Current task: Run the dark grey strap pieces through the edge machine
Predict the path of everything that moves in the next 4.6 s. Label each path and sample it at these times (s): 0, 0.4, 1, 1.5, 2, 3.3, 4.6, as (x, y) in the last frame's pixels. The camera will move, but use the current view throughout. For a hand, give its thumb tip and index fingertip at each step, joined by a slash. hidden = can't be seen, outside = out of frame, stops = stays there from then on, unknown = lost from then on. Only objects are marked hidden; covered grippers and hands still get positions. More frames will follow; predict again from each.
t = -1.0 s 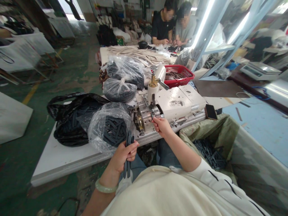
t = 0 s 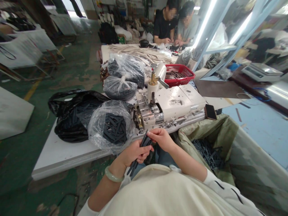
bundle of dark grey strap pieces: (139, 154) (126, 156) (128, 150) (120, 142) (116, 144) (132, 151) (135, 150)
dark grey strap piece: hidden (145, 134) (144, 138) (146, 133) (153, 114) hidden hidden
left hand: (152, 145)/(151, 149) (137, 144)/(138, 149) (138, 135)/(136, 142) (132, 131)/(131, 135) (126, 134)/(126, 137) (145, 141)/(142, 144) (147, 140)/(145, 141)
right hand: (148, 134)/(147, 139) (156, 123)/(154, 126) (160, 137)/(156, 138) (147, 134)/(148, 141) (153, 115)/(154, 120) (155, 123)/(153, 124) (148, 132)/(149, 133)

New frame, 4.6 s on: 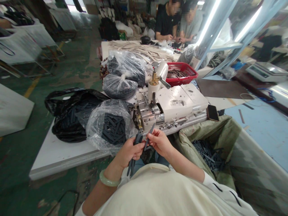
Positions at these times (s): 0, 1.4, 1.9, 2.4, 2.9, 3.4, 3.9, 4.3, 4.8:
left hand: (147, 143)/(145, 144) (145, 144)/(145, 148) (148, 146)/(144, 146) (146, 145)/(144, 146) (148, 146)/(143, 143) (146, 149)/(142, 148) (147, 150)/(144, 149) (148, 151)/(144, 149) (147, 150)/(147, 150)
right hand: (148, 135)/(149, 136) (150, 134)/(153, 136) (151, 134)/(147, 134) (150, 131)/(146, 133) (147, 131)/(143, 134) (150, 131)/(145, 133) (152, 132)/(147, 133) (152, 132)/(149, 136) (149, 131)/(151, 137)

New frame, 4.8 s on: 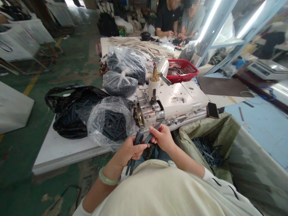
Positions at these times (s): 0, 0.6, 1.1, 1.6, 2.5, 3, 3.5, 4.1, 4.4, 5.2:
bundle of dark grey strap pieces: (134, 152) (134, 152) (134, 152) (134, 153) (133, 152) (129, 151) (141, 136) (135, 154) (129, 153) (138, 146)
dark grey strap piece: (153, 133) (151, 133) (150, 134) (151, 133) (154, 116) (156, 110) hidden hidden hidden hidden
dark grey strap piece: hidden hidden hidden hidden hidden hidden hidden (144, 136) (154, 128) (153, 129)
left hand: (148, 146)/(147, 146) (147, 146)/(147, 146) (147, 147)/(148, 147) (146, 148)/(148, 148) (146, 141)/(146, 144) (142, 139)/(142, 142) (152, 138)/(151, 141) (149, 145)/(149, 147) (141, 139)/(143, 142) (151, 137)/(146, 138)
right hand: (150, 128)/(152, 133) (149, 133)/(148, 132) (149, 134)/(147, 133) (153, 130)/(149, 131) (152, 115)/(153, 121) (157, 107)/(157, 115) (183, 131)/(178, 131) (149, 127)/(150, 130) (164, 118)/(164, 119) (157, 122)/(152, 123)

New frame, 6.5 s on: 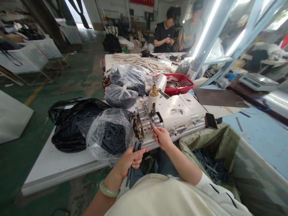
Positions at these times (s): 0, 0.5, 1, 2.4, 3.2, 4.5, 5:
bundle of dark grey strap pieces: (133, 162) (132, 161) (145, 162) (134, 164) (125, 160) hidden hidden
dark grey strap piece: (153, 125) (161, 124) hidden hidden hidden hidden hidden
dark grey strap piece: hidden hidden hidden (155, 146) (154, 133) hidden hidden
left hand: (146, 149)/(147, 151) (144, 149)/(145, 151) (156, 154)/(157, 153) (145, 149)/(145, 157) (134, 143)/(134, 147) unknown
right hand: (153, 126)/(153, 132) (162, 120)/(162, 126) (173, 147)/(169, 146) (168, 141)/(165, 142) (154, 131)/(153, 136) unknown

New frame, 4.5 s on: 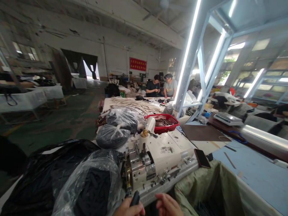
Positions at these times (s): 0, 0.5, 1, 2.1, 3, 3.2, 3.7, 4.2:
dark grey strap piece: hidden hidden (139, 195) (146, 169) hidden hidden hidden hidden

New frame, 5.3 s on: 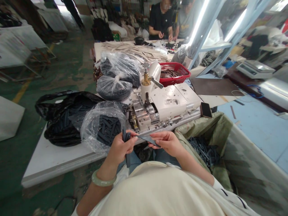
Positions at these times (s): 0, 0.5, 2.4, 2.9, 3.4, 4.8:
bundle of dark grey strap pieces: (126, 146) (127, 146) (138, 135) (126, 154) (127, 144) (130, 151)
dark grey strap piece: hidden hidden hidden (141, 133) (143, 132) (147, 130)
left hand: (138, 138)/(137, 137) (138, 138)/(137, 136) (143, 133)/(145, 141) (139, 139)/(141, 145) (140, 138)/(135, 140) (143, 141)/(142, 145)
right hand: (156, 143)/(151, 136) (159, 135)/(152, 135) (168, 134)/(162, 135) (150, 123)/(147, 126) (149, 125)/(146, 123) (147, 130)/(144, 127)

